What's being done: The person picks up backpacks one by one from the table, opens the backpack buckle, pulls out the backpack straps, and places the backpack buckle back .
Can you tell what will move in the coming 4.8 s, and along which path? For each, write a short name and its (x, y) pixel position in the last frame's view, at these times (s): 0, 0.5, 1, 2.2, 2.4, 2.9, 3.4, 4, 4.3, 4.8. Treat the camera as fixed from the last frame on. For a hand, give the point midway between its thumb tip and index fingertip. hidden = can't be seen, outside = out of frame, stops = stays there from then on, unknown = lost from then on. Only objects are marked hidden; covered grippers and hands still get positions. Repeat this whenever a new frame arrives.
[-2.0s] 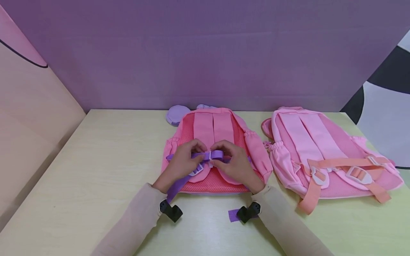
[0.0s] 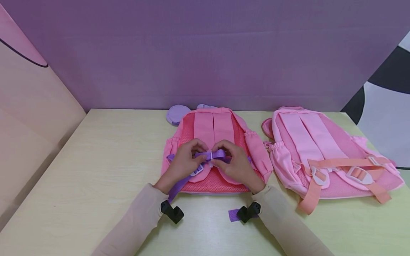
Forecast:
right hand: (219, 156) (220, 155) (219, 155) (217, 155) (218, 154) (218, 154) (220, 152) (219, 151) (221, 149) (224, 148)

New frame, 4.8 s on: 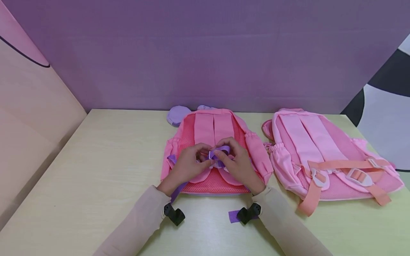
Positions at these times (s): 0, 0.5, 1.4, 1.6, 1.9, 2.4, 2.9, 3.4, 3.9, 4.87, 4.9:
purple backpack strap with small white slider buckle: (215, 151) (216, 151) (221, 152) (223, 152) (224, 155) (217, 157) (216, 156) (215, 157) (218, 156) (224, 155) (224, 155)
right hand: (224, 149) (227, 146) (238, 138) (242, 141) (249, 144) (221, 155) (219, 156) (222, 157) (226, 157) (238, 152) (238, 152)

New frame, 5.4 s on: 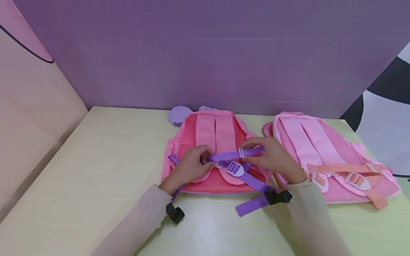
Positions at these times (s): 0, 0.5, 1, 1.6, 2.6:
right hand: (249, 153) (253, 157) (258, 159) (261, 161) unknown

